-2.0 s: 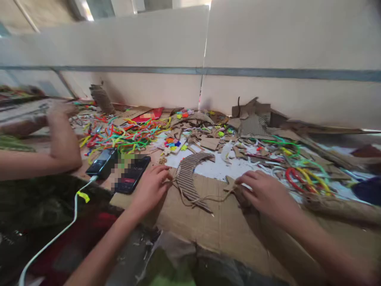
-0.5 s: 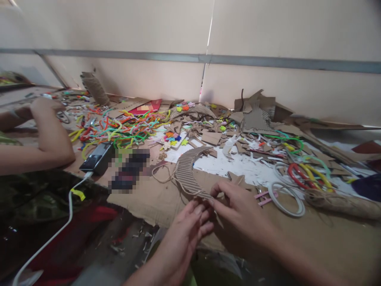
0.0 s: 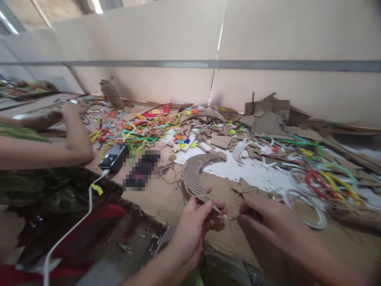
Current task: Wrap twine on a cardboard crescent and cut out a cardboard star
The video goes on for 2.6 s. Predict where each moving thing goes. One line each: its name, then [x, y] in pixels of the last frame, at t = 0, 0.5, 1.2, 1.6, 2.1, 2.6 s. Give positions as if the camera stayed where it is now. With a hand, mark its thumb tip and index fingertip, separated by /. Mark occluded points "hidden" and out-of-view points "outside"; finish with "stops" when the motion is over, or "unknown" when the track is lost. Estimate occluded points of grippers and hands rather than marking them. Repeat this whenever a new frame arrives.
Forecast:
corrugated cardboard crescent: [190, 173] [206, 170] [227, 159] [223, 161] [220, 162] [211, 164]
length of jute twine: [186, 188] [196, 190] [202, 189] [199, 184] [197, 181] [195, 181]
left hand: [215, 198]/[209, 191] [228, 209]/[228, 206] [219, 208]/[216, 196] [217, 205]/[213, 192] [212, 199]/[210, 188] [207, 194]/[203, 184]
right hand: [242, 213]/[243, 220] [224, 184]/[219, 180] [221, 173]/[222, 179] [219, 174]/[221, 180] [221, 180]/[220, 176] [219, 190]/[218, 193]

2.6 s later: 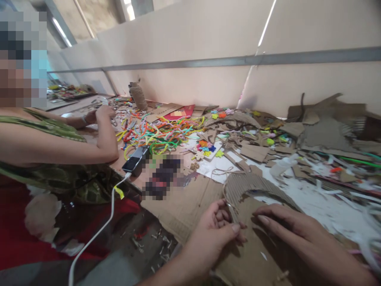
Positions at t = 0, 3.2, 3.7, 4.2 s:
corrugated cardboard crescent: [247, 182] [222, 187] stops
length of jute twine: [227, 203] [201, 194] stops
right hand: [257, 217]/[253, 219] outside outside outside

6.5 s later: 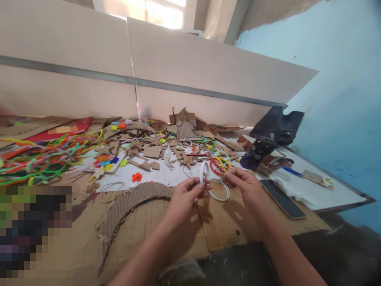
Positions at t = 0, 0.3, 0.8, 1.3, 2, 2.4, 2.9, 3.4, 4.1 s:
thin white tape roll: [205, 175] [207, 177] [200, 178] [200, 179] [208, 180] [213, 185] [214, 181] [219, 193] [215, 191]
left hand: [211, 184]/[210, 185] [216, 189]/[214, 193] [198, 176]/[198, 176] [200, 180]/[195, 185] [202, 183]/[202, 187] [203, 197]/[209, 186] [219, 197]/[225, 181] [222, 201]/[221, 178] [218, 206]/[224, 202]
right hand: [224, 173]/[226, 178] [208, 181]/[210, 184] [212, 185]/[209, 174] [206, 187]/[206, 189] [212, 189]/[206, 187] [215, 184]/[213, 179] [225, 185]/[225, 185] [226, 190]/[224, 192] [227, 183]/[225, 182]

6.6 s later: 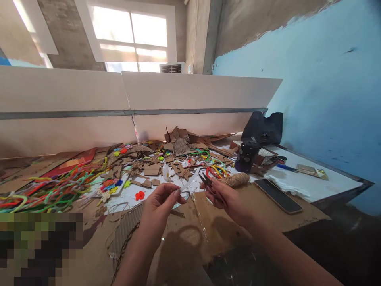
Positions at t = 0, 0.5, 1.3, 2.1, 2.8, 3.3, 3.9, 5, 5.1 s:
corrugated cardboard crescent: [128, 222] [128, 222] [128, 222] [128, 222] [128, 222] [128, 222] [128, 222] [107, 284] [107, 283]
length of jute twine: [110, 241] [110, 241] [110, 241] [110, 241] [110, 241] [110, 241] [110, 241] outside outside
thin white tape roll: [183, 196] [188, 197] [198, 192] [175, 210] [179, 210] [181, 221] outside outside outside
pink thread snips: [208, 184] [210, 182] hidden [240, 210] stops
left hand: [183, 189]/[179, 192] [189, 193]/[186, 197] [199, 207]/[201, 202] [185, 219]/[186, 212] [188, 225]/[182, 209] [182, 255]/[178, 232] outside/[117, 275] outside outside

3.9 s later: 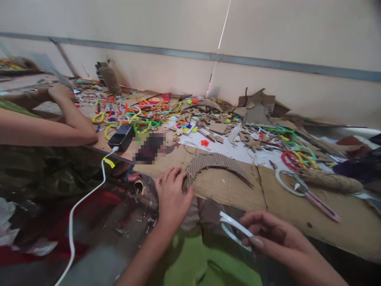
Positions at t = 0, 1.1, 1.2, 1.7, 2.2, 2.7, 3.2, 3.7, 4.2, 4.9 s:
corrugated cardboard crescent: [204, 160] [210, 169] stops
length of jute twine: [186, 165] [192, 183] [192, 183] [192, 183] [193, 182] [193, 181] stops
thin white tape roll: [236, 231] [205, 213] [205, 212] [206, 211] [206, 210] [207, 211] [208, 211] stops
left hand: [188, 186]/[188, 175] [196, 198]/[197, 201] [197, 199]/[197, 201] [198, 199]/[198, 201] [198, 197]/[196, 203] [201, 196]/[199, 202] [202, 197]/[200, 202] [202, 197]/[200, 202] [204, 201]/[201, 207] [207, 201]/[202, 206]
right hand: [248, 232]/[241, 225] [212, 217]/[210, 211] [211, 217]/[209, 212] [212, 217]/[210, 211] [211, 216]/[209, 210] [212, 217]/[211, 211] [212, 218]/[211, 212] [211, 216]/[209, 214] [207, 208]/[207, 216] [210, 211]/[208, 213]

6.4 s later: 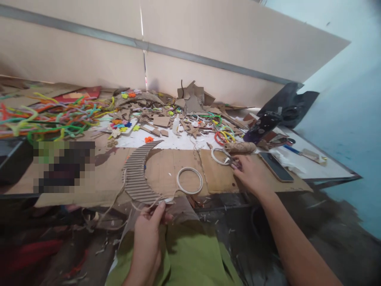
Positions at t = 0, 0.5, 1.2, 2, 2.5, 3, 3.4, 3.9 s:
corrugated cardboard crescent: [135, 168] [134, 171] [134, 172] [136, 172] [137, 172] [135, 173] [134, 172] [144, 166]
length of jute twine: [123, 191] [120, 193] [120, 193] [121, 194] [122, 192] [121, 192] [119, 190] [124, 183]
thin white tape roll: [189, 181] [189, 181] [189, 181] [189, 181] [189, 181] [189, 181] [189, 181] [189, 165]
pink thread snips: [235, 164] [209, 207] [182, 205] [177, 210] [175, 211] [179, 204] [188, 194] [198, 173]
right hand: [237, 167]/[232, 160] [213, 207]/[209, 201] [184, 211]/[179, 209] [177, 214]/[174, 207] [175, 212]/[172, 207] [179, 207]/[175, 204] [193, 198]/[187, 188] [199, 174]/[197, 163]

